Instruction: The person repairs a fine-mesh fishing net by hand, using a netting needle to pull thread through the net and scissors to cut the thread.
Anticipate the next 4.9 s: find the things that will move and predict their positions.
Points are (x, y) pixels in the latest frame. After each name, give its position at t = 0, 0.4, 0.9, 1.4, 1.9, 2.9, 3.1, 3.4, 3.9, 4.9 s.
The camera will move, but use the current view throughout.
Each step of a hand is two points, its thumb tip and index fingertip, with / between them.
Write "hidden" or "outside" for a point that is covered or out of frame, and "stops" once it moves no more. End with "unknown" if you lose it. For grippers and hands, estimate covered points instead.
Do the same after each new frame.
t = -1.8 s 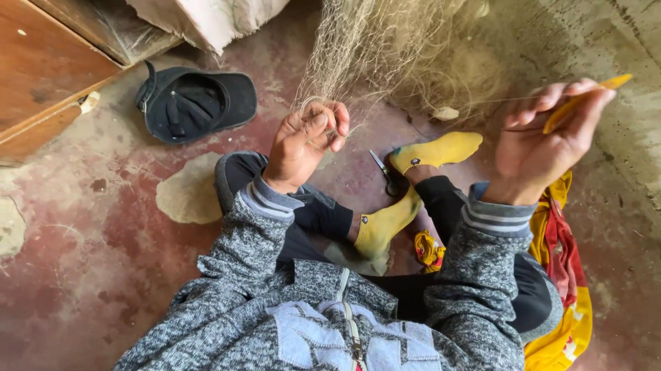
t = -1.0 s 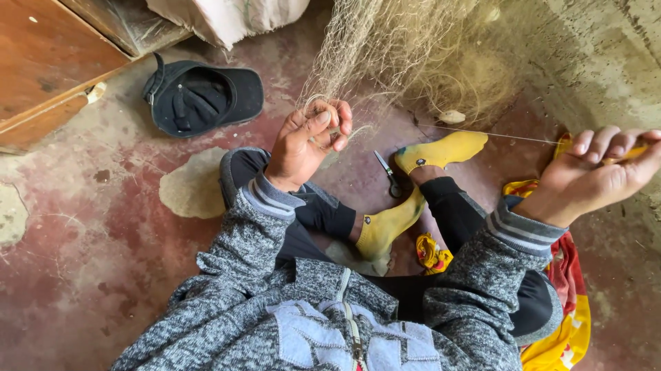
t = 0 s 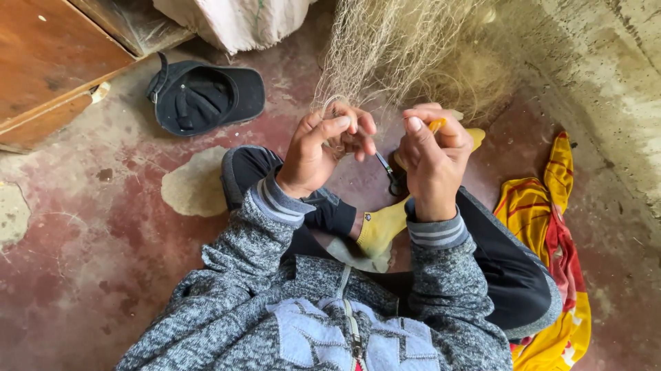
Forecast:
yellow-orange netting needle: (432, 130) (421, 137) (416, 144) (392, 166) (391, 167) (394, 137) (394, 135) (388, 144) (367, 146) (402, 182)
fine-mesh fishing net: (376, 49) (372, 53) (371, 59) (372, 60) (372, 63) (371, 67) (373, 70) (373, 69) (373, 72) (378, 80)
left hand: (347, 121)/(354, 135) (338, 124)/(342, 137) (340, 136)/(344, 140) (353, 143)/(357, 142) (342, 135)/(349, 141) (340, 135)/(346, 142) (342, 138)/(349, 143) (344, 137)/(348, 143) (349, 145)/(354, 141) (345, 134)/(351, 139)
right hand: (411, 120)/(405, 119) (399, 131)/(396, 131) (397, 134)/(394, 136) (371, 146)/(371, 139) (375, 149)/(372, 147) (387, 134)/(382, 130) (387, 129)/(380, 126) (385, 136)/(380, 134) (353, 147)/(346, 140) (403, 188)/(392, 184)

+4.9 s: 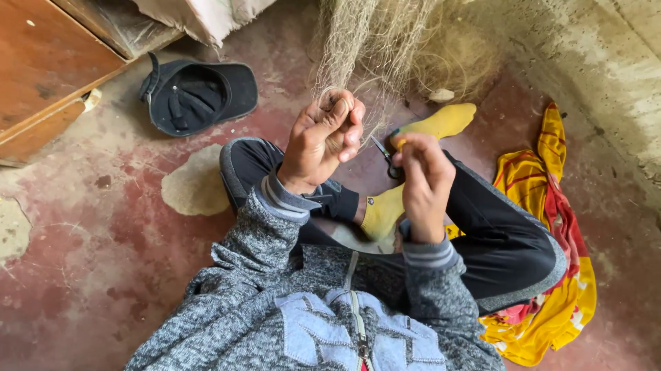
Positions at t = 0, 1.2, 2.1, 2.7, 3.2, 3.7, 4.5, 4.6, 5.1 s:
yellow-orange netting needle: (403, 145) (409, 129) (433, 156) (463, 149) (428, 161) (405, 175) (399, 178) (397, 179) (377, 193)
fine-mesh fishing net: (372, 43) (367, 53) (361, 53) (361, 55) (357, 56) stops
left hand: (344, 101)/(350, 106) (338, 105)/(345, 112) (336, 111)/(342, 116) (344, 117)/(348, 113) (341, 120)/(347, 117) (333, 118)/(342, 116) (337, 121)/(343, 121) (337, 120)/(344, 119) (336, 119)/(345, 113)
right hand: (404, 151)/(393, 148) (384, 124)/(387, 112) (385, 130)/(385, 130) (427, 133)/(421, 131) (374, 142)/(370, 137) (356, 159)/(350, 160) (355, 160)/(347, 157) (355, 159)/(347, 154) (342, 161)/(340, 141)

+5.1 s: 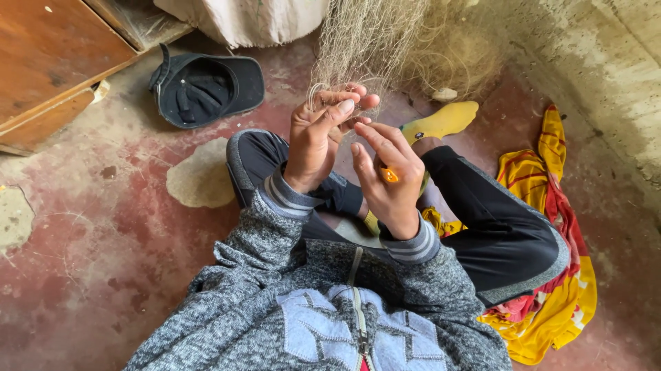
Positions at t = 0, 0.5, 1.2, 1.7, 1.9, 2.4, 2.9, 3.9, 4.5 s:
yellow-orange netting needle: (388, 173) (385, 175) (370, 176) (415, 171) (415, 179) (494, 225) (523, 230) (395, 281) (395, 277)
left hand: (348, 104)/(357, 98) (352, 104)/(359, 100) (367, 101)/(356, 99) (354, 95)/(349, 95) (354, 98)/(349, 95) (352, 101)/(348, 98) (354, 106)/(348, 103) (368, 98)/(356, 97) (363, 103)/(358, 99)
right hand: (355, 142)/(354, 122) (355, 140)/(357, 121) (346, 141)/(349, 127) (391, 143)/(402, 121) (387, 161)/(385, 153) (455, 182)/(450, 175) (498, 188)/(486, 178) (356, 251)/(349, 250) (349, 265)/(339, 262)

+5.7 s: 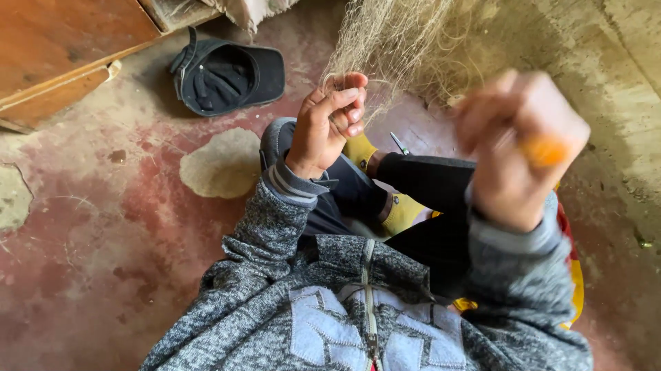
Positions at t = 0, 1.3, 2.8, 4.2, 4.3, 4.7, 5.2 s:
yellow-orange netting needle: (539, 150) (577, 59) (494, 108) (457, 92) (457, 93) (457, 96) (457, 100)
fine-mesh fishing net: (387, 37) (443, 16) (456, 18) (454, 20) (453, 20) (450, 23) (455, 26)
left hand: (353, 93)/(364, 82) (400, 87)/(406, 80) (421, 71)/(423, 70) (426, 82)/(425, 84) (425, 83)/(424, 84) (435, 101)/(425, 91) (431, 90)/(429, 95)
right hand: (482, 99)/(469, 133) (564, 29)/(554, 37) (486, 102)/(462, 85) (444, 87)/(439, 87) (443, 89)/(438, 89) (444, 91)/(438, 91) (446, 96)/(442, 95)

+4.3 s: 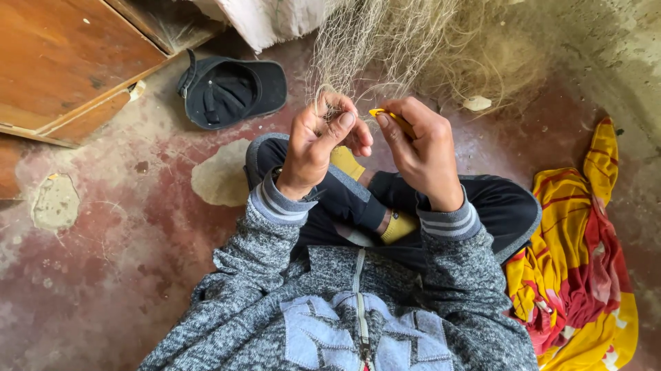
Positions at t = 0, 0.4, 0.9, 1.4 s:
left hand: (351, 115)/(356, 114) (367, 133)/(360, 121) (360, 122)/(364, 125) (356, 117)/(360, 118)

